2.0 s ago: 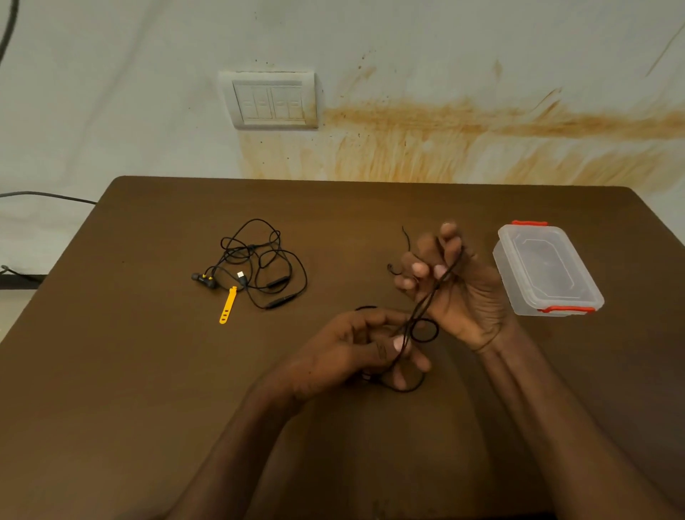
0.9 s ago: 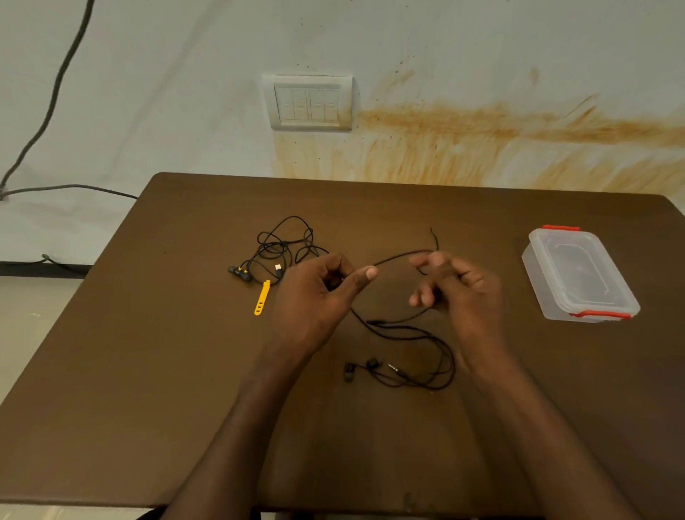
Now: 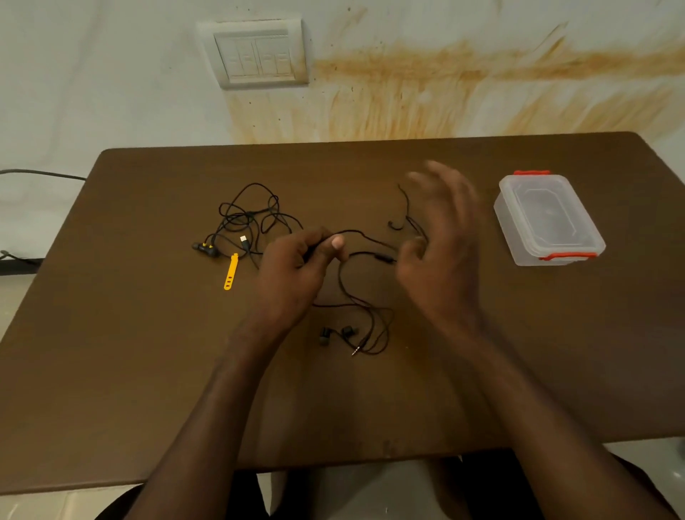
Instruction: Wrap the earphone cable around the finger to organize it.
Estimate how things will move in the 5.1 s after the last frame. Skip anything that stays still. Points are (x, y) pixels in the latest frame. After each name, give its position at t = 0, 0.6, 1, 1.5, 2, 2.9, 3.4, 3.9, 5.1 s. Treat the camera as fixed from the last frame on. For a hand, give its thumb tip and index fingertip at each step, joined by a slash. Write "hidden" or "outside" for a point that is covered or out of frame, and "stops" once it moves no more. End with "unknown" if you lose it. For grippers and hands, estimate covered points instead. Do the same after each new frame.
black earphones with audio jack: (364, 281) (381, 255) (361, 278) (370, 254) (356, 298) (364, 250) (347, 273) (327, 253) (319, 240)
left hand: (335, 236)/(340, 258) (329, 229)/(327, 262) (334, 224)/(336, 265) (313, 206)/(331, 221) (330, 235)/(348, 256) (308, 212)/(332, 200) (334, 245)/(357, 264) (317, 217)/(342, 201) (302, 209)/(326, 187)
right hand: (412, 238)/(408, 182) (496, 203)/(487, 199) (355, 255)/(350, 268) (336, 271)/(340, 295) (342, 257)/(338, 284) (331, 277)/(336, 300) (372, 222)/(359, 248) (333, 266)/(329, 289) (328, 268)/(334, 305)

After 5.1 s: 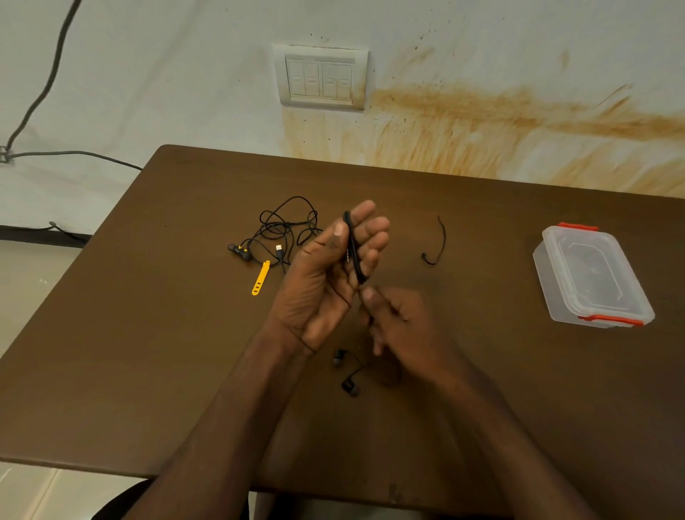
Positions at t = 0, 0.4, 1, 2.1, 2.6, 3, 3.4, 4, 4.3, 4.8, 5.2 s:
black earphones with audio jack: (356, 263) (353, 277) (384, 289) (365, 266) (384, 279) (371, 271) (360, 273) (356, 270) (370, 287) (377, 287) (371, 293)
left hand: (346, 229)/(372, 212) (353, 253)/(375, 259) (384, 269)/(405, 293) (368, 254)/(383, 268) (379, 261)/(392, 294) (352, 235)/(362, 257) (343, 232)/(357, 251) (346, 234)/(369, 251) (371, 248)/(386, 269) (370, 265)/(386, 275) (369, 274)/(384, 287)
right hand: (361, 292)/(361, 330) (377, 277)/(364, 300) (417, 257)/(404, 286) (367, 285)/(362, 312) (410, 259)/(398, 279) (379, 277)/(362, 279) (376, 278)/(362, 277) (364, 305)/(351, 301) (366, 300)/(364, 283) (372, 292)/(377, 275) (366, 302)/(369, 276)

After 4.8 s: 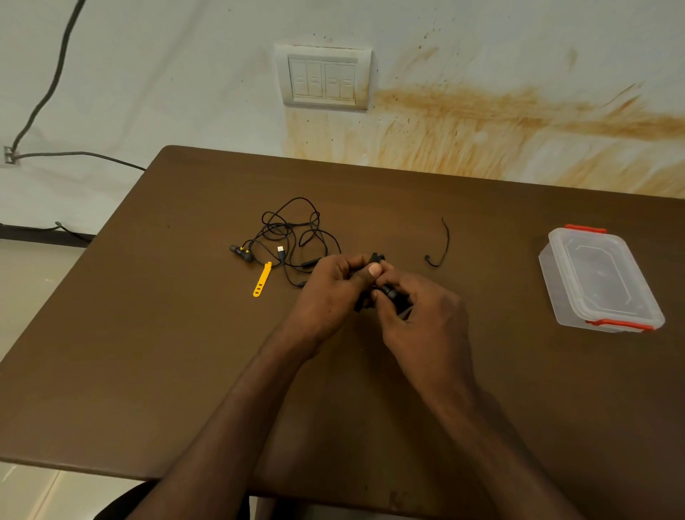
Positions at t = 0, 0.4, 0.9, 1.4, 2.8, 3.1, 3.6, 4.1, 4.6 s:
black earphones with audio jack: (379, 289) (372, 295) (370, 297) (371, 299) (368, 285) (377, 280) (379, 294) (370, 304) (370, 312)
left hand: (372, 266)/(388, 277) (371, 276)/(386, 289) (369, 305)/(394, 298) (366, 303)/(380, 305) (363, 269)/(385, 269) (368, 265)/(391, 261) (376, 279)/(394, 292) (355, 305)/(377, 294) (367, 304)/(382, 307)
right hand: (374, 294)/(379, 277) (368, 304)/(371, 278) (370, 306)/(369, 281) (371, 305)/(365, 284) (362, 299)/(360, 279) (378, 290)/(378, 272) (382, 289)/(385, 268) (393, 291)/(380, 272) (368, 287)/(365, 262)

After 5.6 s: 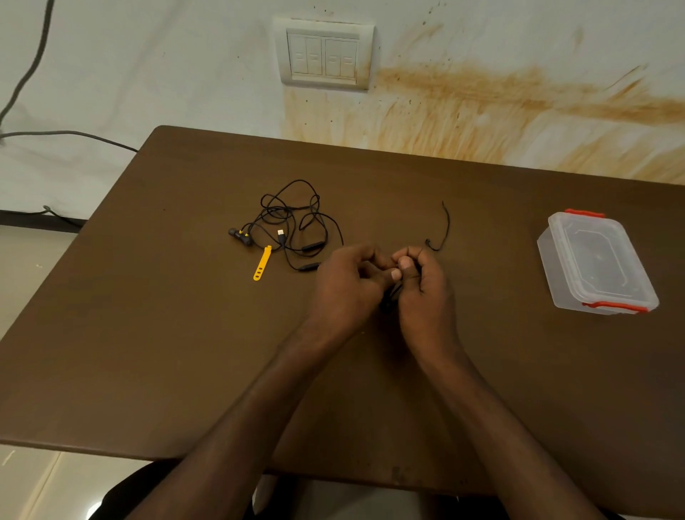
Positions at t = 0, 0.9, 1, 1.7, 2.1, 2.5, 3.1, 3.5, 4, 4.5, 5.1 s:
black earphones with audio jack: (393, 289) (398, 275) (399, 275) (402, 268) (397, 269) (400, 270) (398, 277) (396, 266) (394, 257) (409, 271) (378, 265)
black twist tie: (447, 228) (447, 228) (447, 228) (447, 228) (447, 228) (447, 228) (447, 228) (447, 228) (437, 225) (399, 254) (372, 268)
left hand: (392, 271)/(389, 274) (393, 258)/(399, 264) (393, 255)/(399, 263) (391, 264)/(393, 265) (385, 263)/(386, 265) (392, 262)/(391, 266) (390, 275)/(389, 276) (385, 263)/(383, 264) (381, 256)/(381, 256) (396, 268)/(396, 270) (365, 261)/(368, 261)
right hand: (406, 260)/(391, 262) (411, 257)/(399, 260) (408, 258)/(396, 260) (405, 264)/(398, 256) (404, 267)/(400, 256) (407, 270)/(411, 260) (402, 276)/(402, 262) (458, 238)/(449, 241) (444, 243)/(437, 251) (397, 289)/(394, 281) (382, 292)/(394, 283)

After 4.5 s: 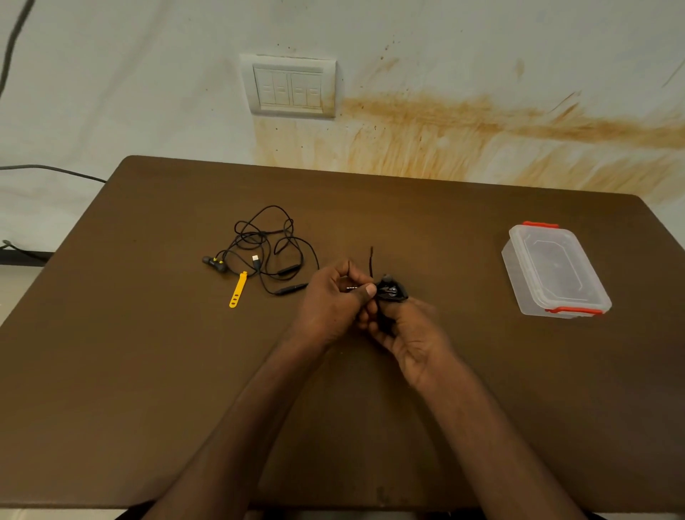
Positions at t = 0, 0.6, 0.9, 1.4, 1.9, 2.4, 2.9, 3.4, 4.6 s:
black earphones with audio jack: (382, 289) (353, 285) (345, 283) (347, 284) (345, 285) (346, 285) (345, 286) (349, 290) (354, 288)
black twist tie: (371, 273) (345, 289) (337, 287) (356, 274) (351, 275) (350, 275) (349, 275) hidden (358, 293)
left hand: (369, 288)/(369, 289) (340, 282)/(342, 281) (332, 278)/(335, 274) (336, 278)/(341, 279) (335, 277)/(338, 279) (335, 279)/(338, 279) (335, 280)/(339, 282) (340, 286)/(342, 286) (347, 281)/(349, 277)
right hand: (373, 307)/(369, 300) (357, 312)/(369, 302) (352, 303)/(340, 300) (366, 278)/(366, 275) (363, 279)/(362, 276) (363, 278)/(362, 277) (362, 275)/(362, 276) (359, 280)/(360, 279) (366, 292)/(363, 303)

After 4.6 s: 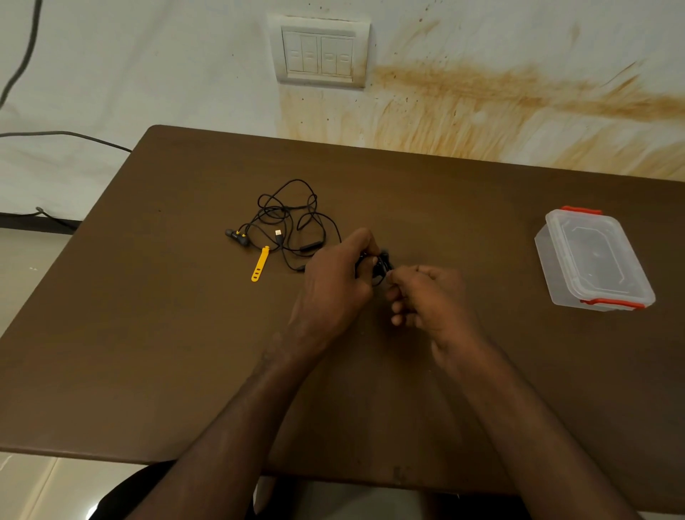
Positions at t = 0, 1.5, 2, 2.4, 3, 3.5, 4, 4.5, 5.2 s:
black earphones with audio jack: (378, 267) (372, 251) (372, 251) (371, 247) (379, 250) (372, 243) (373, 248) (367, 243) (391, 269)
black twist tie: (384, 272) (378, 256) (378, 260) (382, 272) (381, 282) (379, 268) (384, 269) (378, 266) (395, 290)
left hand: (372, 260)/(374, 256) (361, 246)/(363, 246) (360, 244)/(363, 243) (359, 243)/(368, 237) (367, 247)/(372, 243) (361, 244)/(369, 239) (367, 257)/(365, 247) (363, 259)/(357, 246) (391, 276)/(390, 260)
right hand: (390, 273)/(387, 284) (384, 264)/(380, 270) (382, 272)/(380, 270) (389, 294)/(371, 268) (382, 264)/(379, 265) (383, 281)/(374, 255) (395, 282)/(376, 257) (392, 266)/(388, 257) (402, 253)/(398, 267)

